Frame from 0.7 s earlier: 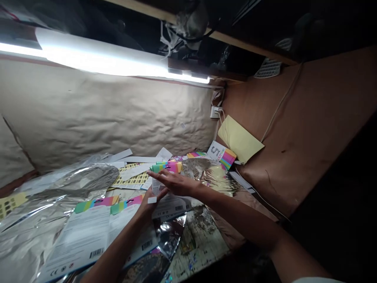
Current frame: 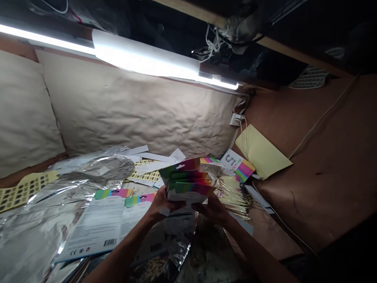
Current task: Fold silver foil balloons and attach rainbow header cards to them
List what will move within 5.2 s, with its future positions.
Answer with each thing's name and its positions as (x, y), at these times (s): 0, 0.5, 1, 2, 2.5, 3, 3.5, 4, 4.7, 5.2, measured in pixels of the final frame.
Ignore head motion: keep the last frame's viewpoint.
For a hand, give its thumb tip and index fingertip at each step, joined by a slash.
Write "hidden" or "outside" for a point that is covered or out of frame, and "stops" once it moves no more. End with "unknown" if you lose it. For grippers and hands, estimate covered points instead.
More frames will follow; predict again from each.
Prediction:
small white tape piece: (165, 211) (167, 209) (166, 209) (166, 209) (166, 206) (168, 206) (168, 205) (168, 203) (161, 200) (157, 198)
right hand: (194, 206)/(192, 194) (196, 202)/(192, 192) (204, 182)/(201, 179) (191, 203)/(189, 196) (192, 199)/(194, 187) (190, 200)/(189, 191) (189, 200)/(187, 192) (187, 200)/(187, 192) (193, 183)/(192, 181) (193, 187)/(192, 182)

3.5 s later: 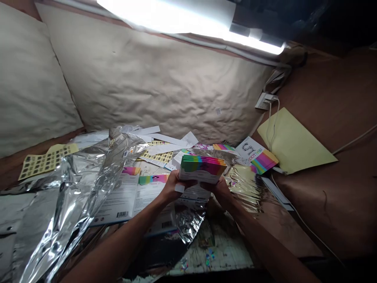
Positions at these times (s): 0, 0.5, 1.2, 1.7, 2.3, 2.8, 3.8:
small white tape piece: (180, 188) (180, 186) (173, 182) (168, 180) (174, 185) (178, 186) (176, 184)
left hand: (199, 184)/(198, 180) (198, 183)/(197, 180) (181, 164)/(192, 171) (185, 168)/(190, 166) (190, 170)/(195, 175) (196, 177)/(194, 172) (194, 175)/(191, 174)
right hand: (202, 186)/(200, 177) (200, 186)/(200, 177) (207, 169)/(205, 167) (207, 173)/(205, 167) (208, 176)/(204, 168) (200, 182)/(200, 172) (203, 183)/(197, 177)

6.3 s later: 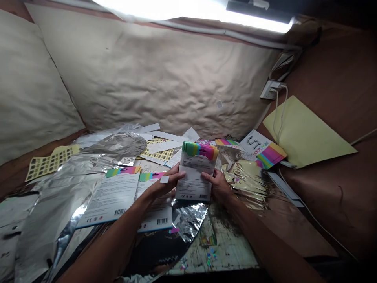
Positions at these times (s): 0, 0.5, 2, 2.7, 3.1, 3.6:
stack of rainbow header balloon packs: (196, 171) (196, 171) (192, 173) (196, 161) (191, 161) (189, 164)
small white tape piece: (164, 179) (172, 182) hidden hidden hidden hidden
left hand: (185, 170)/(193, 164) (191, 178)/(194, 171) (192, 175)/(191, 170) (189, 167)/(180, 154) (198, 175)/(193, 157) (185, 169)/(188, 162)
right hand: (202, 174)/(201, 168) (201, 176)/(201, 169) (196, 170)/(199, 164) (203, 167)/(203, 162) (196, 174)/(193, 161) (201, 169)/(196, 163)

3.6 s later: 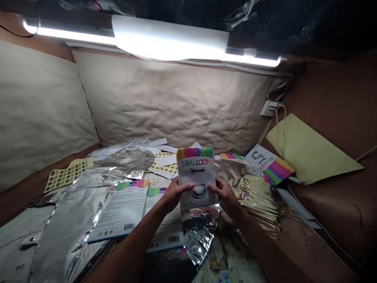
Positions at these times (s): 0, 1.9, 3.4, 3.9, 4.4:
rainbow header card pack: (123, 210) (135, 208) (152, 206) (63, 195) (31, 195)
left hand: (194, 183)/(196, 176) (135, 207)/(127, 182) (155, 203)/(157, 184) (77, 181)/(90, 164) (47, 175)/(49, 164)

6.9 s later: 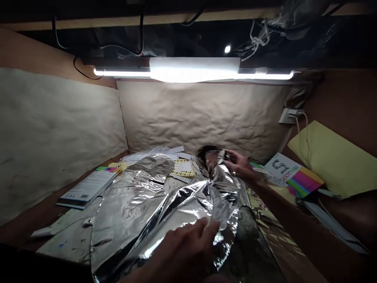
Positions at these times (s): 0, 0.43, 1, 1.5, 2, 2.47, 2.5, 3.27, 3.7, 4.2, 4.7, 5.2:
large silver foil balloon: (191, 208) (198, 219) (231, 203) (231, 203) (231, 203) (231, 203) (231, 203) (231, 203) (231, 203) (231, 203) (231, 203) (189, 217)
silver foil balloon: hidden hidden hidden hidden outside outside outside outside outside outside (277, 231) (191, 227)
left hand: (222, 269)/(221, 218) (184, 262)/(182, 223) (178, 258)/(181, 224) (227, 222)/(224, 197) (318, 275)/(316, 257) outside/(353, 275) (376, 275)/(347, 270) (340, 256)/(314, 256) (352, 273)/(326, 270) (316, 255)/(287, 247) (293, 206)/(273, 214) (164, 235)/(160, 257)
right hand: (221, 165)/(220, 155) (231, 180)/(231, 171) (247, 195)/(244, 186) outside outside outside/(346, 243) (376, 267)/(340, 239) (336, 269)/(343, 244) (339, 270)/(344, 251) outside (313, 278)/(309, 254) (303, 257)/(302, 244)

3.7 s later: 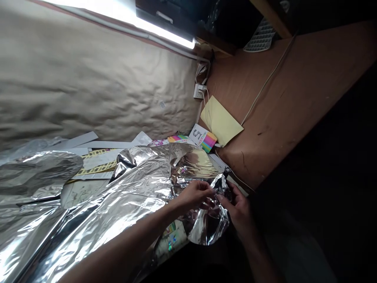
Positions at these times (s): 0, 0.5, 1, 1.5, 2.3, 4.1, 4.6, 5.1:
large silver foil balloon: (118, 200) (118, 200) (118, 200) (92, 232) (81, 242) (90, 238) stops
silver foil balloon: (210, 212) (212, 211) (188, 189) (106, 236) (101, 274) (141, 80) outside outside
left hand: (222, 192)/(214, 197) (210, 190)/(197, 195) (196, 165)/(186, 177) outside outside outside/(145, 230) unknown
right hand: (218, 193)/(221, 179) (226, 198)/(232, 183) (211, 202)/(210, 188) (208, 192)/(208, 183) (133, 249)/(122, 226) outside/(144, 18) outside (144, 239)/(158, 240)

